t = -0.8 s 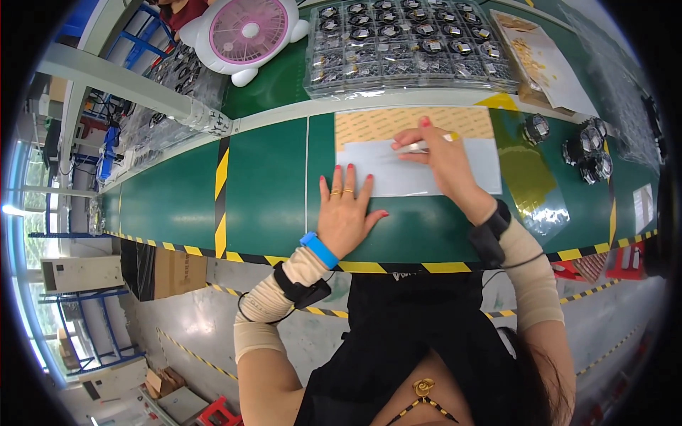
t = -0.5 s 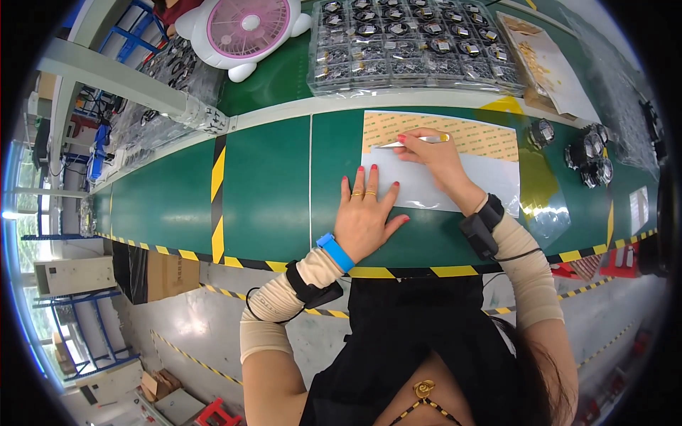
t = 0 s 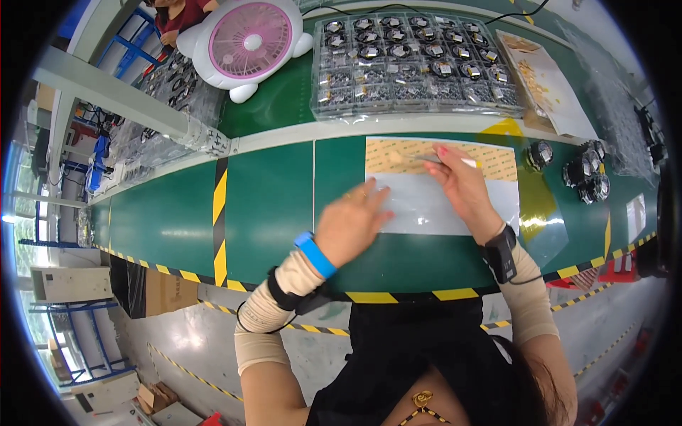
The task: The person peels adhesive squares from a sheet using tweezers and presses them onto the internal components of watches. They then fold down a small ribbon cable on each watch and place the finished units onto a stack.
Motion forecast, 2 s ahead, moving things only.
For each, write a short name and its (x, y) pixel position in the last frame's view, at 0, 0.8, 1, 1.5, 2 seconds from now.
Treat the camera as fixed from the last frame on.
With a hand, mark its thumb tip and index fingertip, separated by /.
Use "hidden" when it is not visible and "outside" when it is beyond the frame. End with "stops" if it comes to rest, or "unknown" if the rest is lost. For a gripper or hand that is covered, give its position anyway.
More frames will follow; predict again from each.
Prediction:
metal tweezers: (443, 161) (438, 180) (428, 186) (420, 203) (442, 167)
round black watch: (370, 51) (401, 73) (427, 158) (421, 184) (388, 188)
small tan adhesive square: (396, 158) (406, 195) (400, 208) (400, 229) (406, 171)
left hand: (386, 215)/(384, 193) (402, 69)/(396, 63) (429, 159)/(435, 142) (424, 184)/(440, 168) (386, 175)/(397, 171)
right hand: (445, 150)/(435, 144) (449, 163)/(434, 161) (441, 162)/(424, 165) (427, 184)/(416, 190) (451, 154)/(440, 159)

